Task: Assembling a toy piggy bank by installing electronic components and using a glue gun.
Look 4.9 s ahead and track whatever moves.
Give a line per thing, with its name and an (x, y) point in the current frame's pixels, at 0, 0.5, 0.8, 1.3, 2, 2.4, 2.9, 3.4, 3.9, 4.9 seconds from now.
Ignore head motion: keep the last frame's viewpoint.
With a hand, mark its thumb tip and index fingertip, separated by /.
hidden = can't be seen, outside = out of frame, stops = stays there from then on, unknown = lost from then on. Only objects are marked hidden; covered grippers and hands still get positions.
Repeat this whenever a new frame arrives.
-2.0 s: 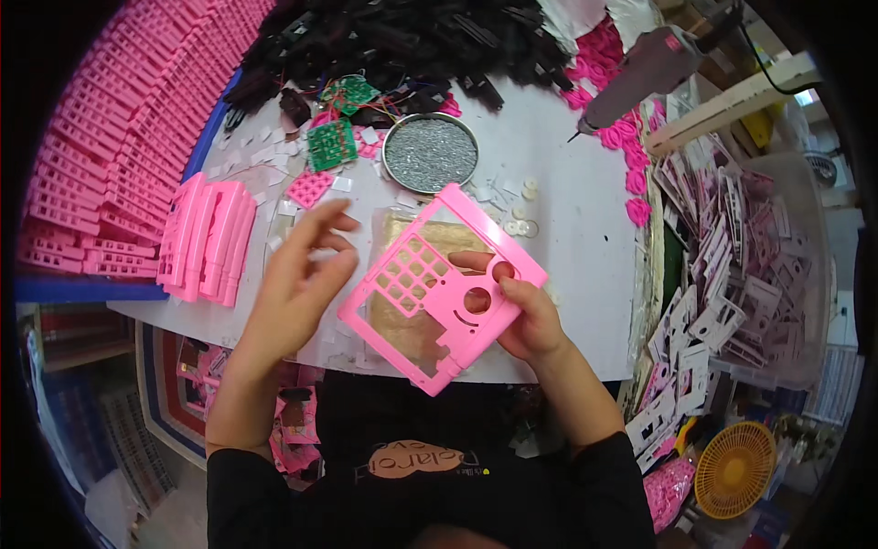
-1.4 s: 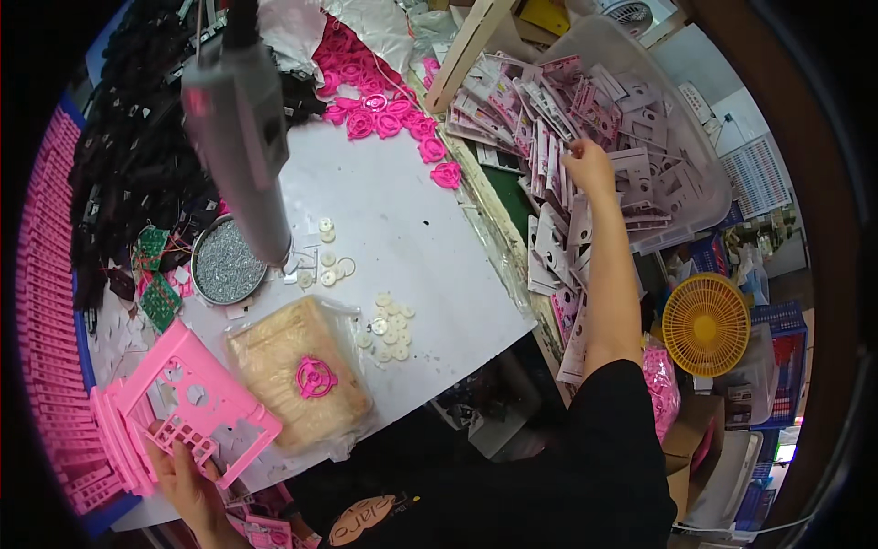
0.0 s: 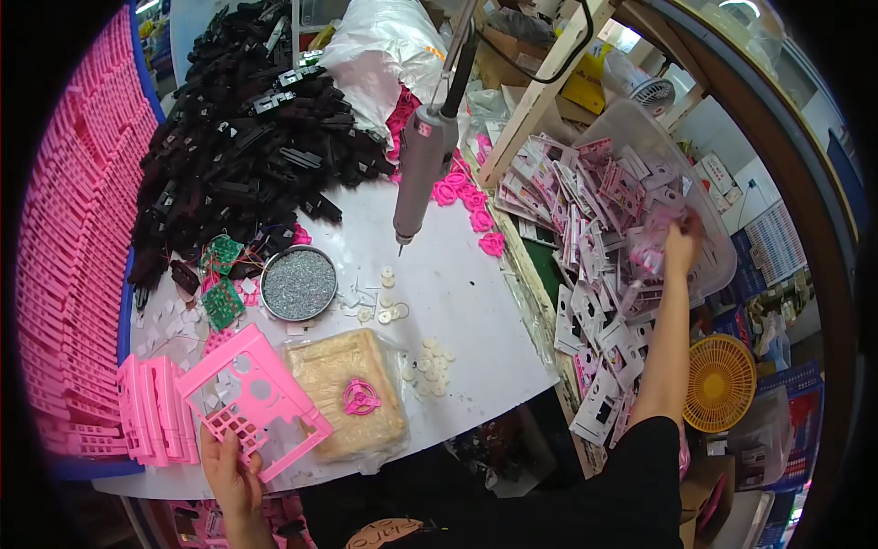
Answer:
pink plastic door frame: (254, 401) (316, 380) (408, 456) (327, 400) (333, 388) (331, 394) (328, 394) (306, 394) (308, 385) (337, 387)
Hello Kitty printed panel: (653, 242) (382, 382) (394, 455) (307, 407) (306, 404) (303, 411) (312, 419) (300, 410) (301, 398) hidden
left hand: (226, 429)/(217, 404) (270, 402)/(305, 380) (299, 406)/(324, 390) (281, 411)/(263, 387) (310, 415)/(251, 368) (314, 421)/(245, 377) (323, 427)/(256, 387) (239, 397)/(258, 388) (233, 395)/(258, 399) (300, 442)/(305, 419)
right hand: (665, 221)/(674, 209) (418, 336)/(395, 296) (340, 465)/(313, 473) (362, 432)/(342, 383) (348, 414)/(324, 377) (345, 417)/(325, 392) (356, 456)/(325, 392) (358, 444)/(327, 390) (352, 431)/(336, 391) (384, 360)/(359, 347)

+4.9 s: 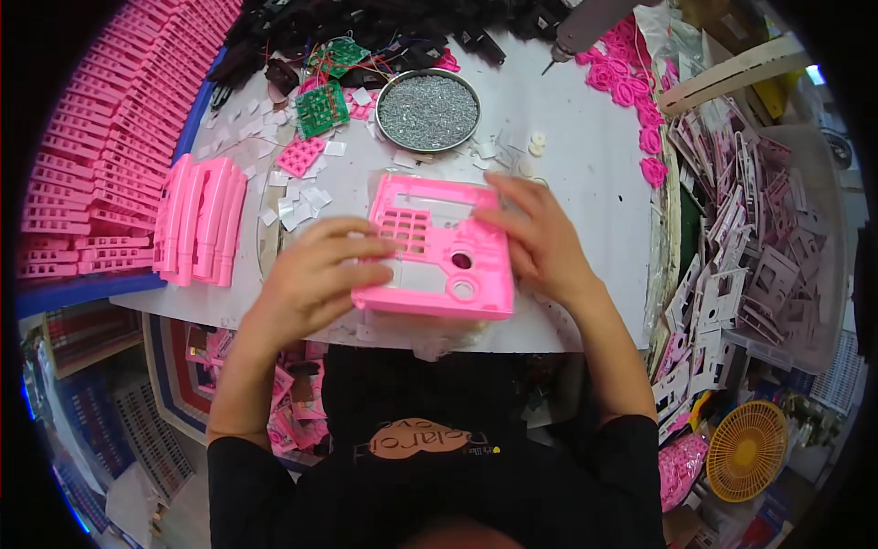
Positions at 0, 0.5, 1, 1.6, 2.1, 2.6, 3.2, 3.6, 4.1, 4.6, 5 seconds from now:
pink plastic door frame: (439, 247) (439, 251) (430, 254) (435, 253) (438, 249) (431, 250) (431, 250) (431, 250) (431, 250) (429, 238) (383, 250)
gray electric screwdriver: (593, 19) (593, 19) (593, 19) (593, 19) (593, 19) (593, 19) (636, 74) (635, 255) (612, 251) (547, 263) (606, 199)
small white plastic disc: hidden hidden (536, 185) (461, 264) hidden hidden (454, 269) stops
left hand: (366, 298)/(386, 273) (381, 318)/(400, 281) (418, 314)/(437, 273) (424, 309)/(436, 272) (424, 305)/(440, 263) (426, 112)/(426, 110) (424, 127)/(416, 123) (454, 291)/(454, 287) (459, 296)/(454, 268) (443, 296)/(442, 286) (393, 232)/(387, 218)
right hand: (507, 239)/(487, 211) (480, 281)/(479, 235) (534, 206)/(538, 192) (472, 252)/(475, 248) (458, 262)/(470, 259) (463, 259)/(477, 251) (528, 124)/(502, 46) (538, 310)/(552, 178) (506, 281)/(524, 199) (443, 270)/(466, 241) (528, 238)/(533, 140)

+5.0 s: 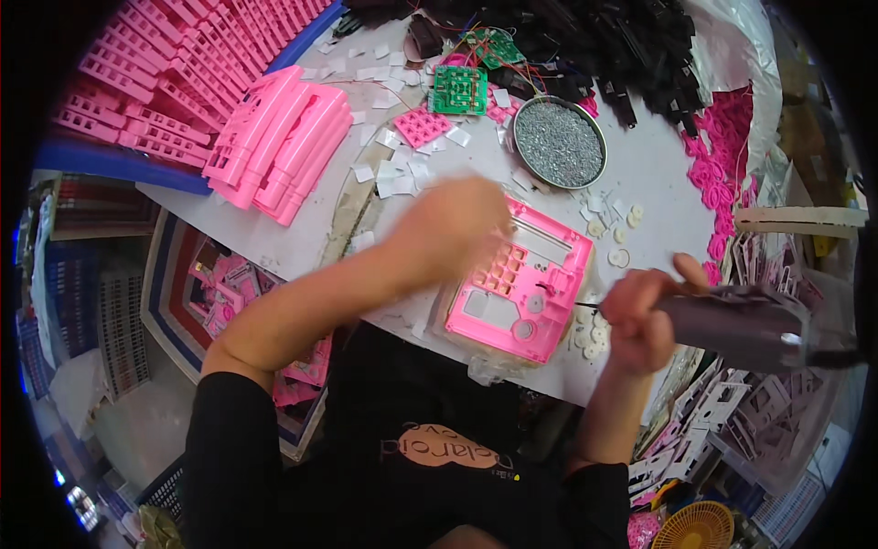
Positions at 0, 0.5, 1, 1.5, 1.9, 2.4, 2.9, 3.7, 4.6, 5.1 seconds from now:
gray electric screwdriver: (734, 327) (782, 243) stops
pink button keypad: (421, 126) (435, 148) (499, 338) (497, 265) stops
green and brown wired circuit board: (458, 91) (458, 91) (458, 91) (458, 91) (458, 91) (436, 64) (342, 141) (460, 253) (433, 211) (446, 243)
green and brown wired circuit board: (494, 48) (494, 48) (494, 48) (494, 48) (494, 48) (465, 79) (430, 122) (438, 122) stops
left hand: (493, 245)/(494, 230) (413, 141)/(416, 154) (452, 313)/(464, 313) (417, 268)/(430, 264) (426, 127)/(418, 120) (433, 45)/(417, 42) (368, 91)/(348, 88) (372, 265)/(363, 204) (416, 235)/(436, 226) (428, 269)/(463, 247)
right hand: (644, 317)/(675, 234) (686, 288)/(758, 280) (517, 342)/(514, 318) (499, 259)/(497, 237) (472, 354)/(486, 273) (467, 351)/(483, 275) (487, 281)/(492, 245) (516, 256)/(487, 234) (528, 276)/(526, 223) (481, 273)/(464, 263)

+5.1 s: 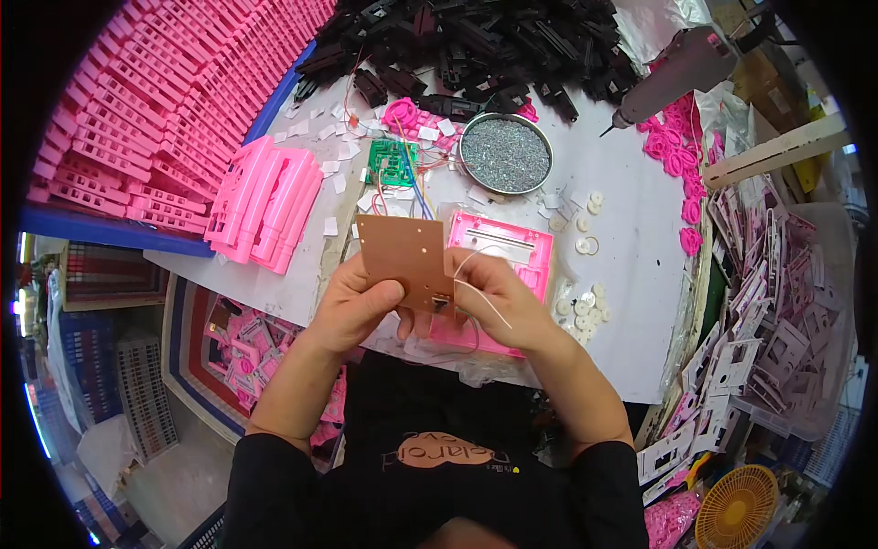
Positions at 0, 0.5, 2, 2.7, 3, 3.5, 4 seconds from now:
gray electric screwdriver: (682, 74) (682, 74) (682, 74) (682, 74) (682, 74) (682, 74) (704, 118)
green and brown wired circuit board: (407, 262) (443, 318) (472, 280) (473, 275) stops
left hand: (389, 283)/(421, 262) (425, 338)/(445, 319) (417, 359)/(414, 299) (457, 353)/(462, 299) (461, 357)/(468, 297) (458, 346)/(466, 297) (499, 163)/(493, 155)
right hand: (442, 282)/(430, 278) (530, 365)/(539, 309) (480, 271)/(485, 246) (493, 254)/(503, 223) (482, 341)/(483, 294) (480, 325)/(472, 275) (627, 119)/(634, 91)

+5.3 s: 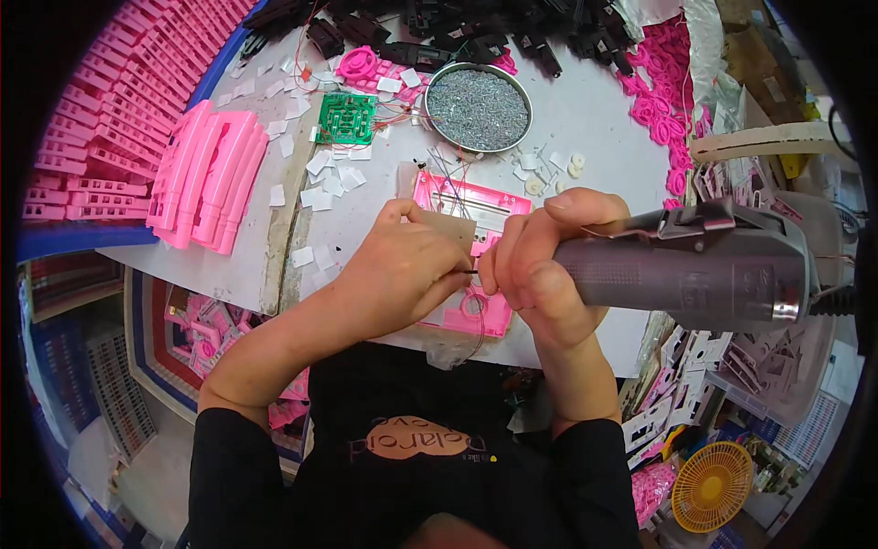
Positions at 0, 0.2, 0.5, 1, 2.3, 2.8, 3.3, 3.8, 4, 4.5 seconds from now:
gray electric screwdriver: (665, 268) (663, 276) (661, 265) (604, 215) (626, 227) (592, 273) (633, 275) (628, 272) (603, 211) (561, 166)
left hand: (459, 285)/(455, 274) (459, 282)/(452, 273) (460, 271)/(448, 273) (431, 249)/(446, 231) (456, 102)/(451, 96) (471, 136)/(457, 138) (423, 280)/(422, 272) (426, 279)/(412, 270) (418, 265)/(400, 255) (431, 336)/(434, 314)
right hand: (524, 277)/(556, 181) (512, 272)/(547, 189) (512, 259)/(543, 182) (477, 205)/(496, 172) (484, 226)/(509, 167) (431, 279)/(451, 239) (445, 281)/(473, 217) (430, 268)/(464, 208) (430, 207)/(455, 169) (403, 194)/(424, 149)

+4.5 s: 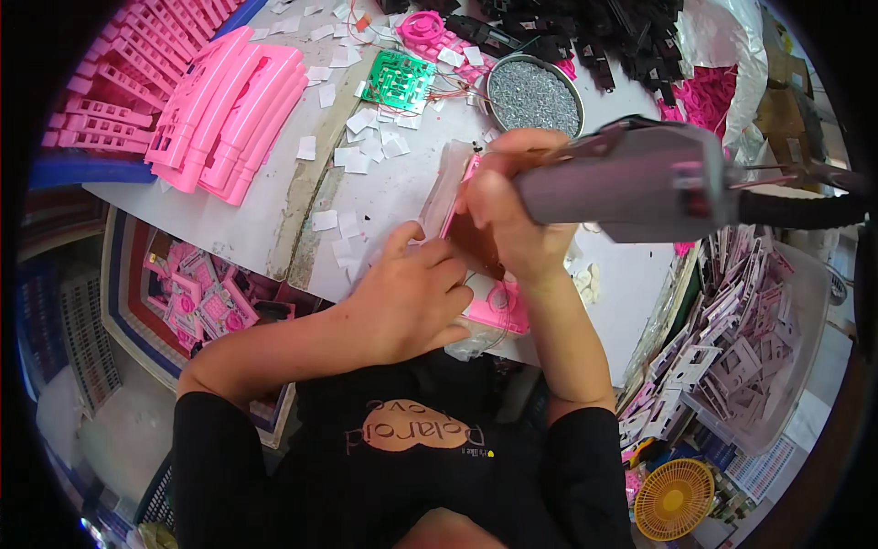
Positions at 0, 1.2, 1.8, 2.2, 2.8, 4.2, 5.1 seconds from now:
gray electric screwdriver: (617, 185) (752, 155) stops
left hand: (451, 323)/(460, 302) (455, 277)/(455, 268) (459, 276)/(462, 266) (454, 272)/(465, 262) (450, 273)/(453, 268) (449, 274)/(454, 267) (410, 303)/(398, 273)
right hand: (474, 177)/(507, 137) (482, 266)/(491, 263) (483, 270)/(491, 267) (481, 271)/(491, 267) (487, 264)/(494, 256) (464, 299)/(464, 288) (473, 313)/(457, 285)

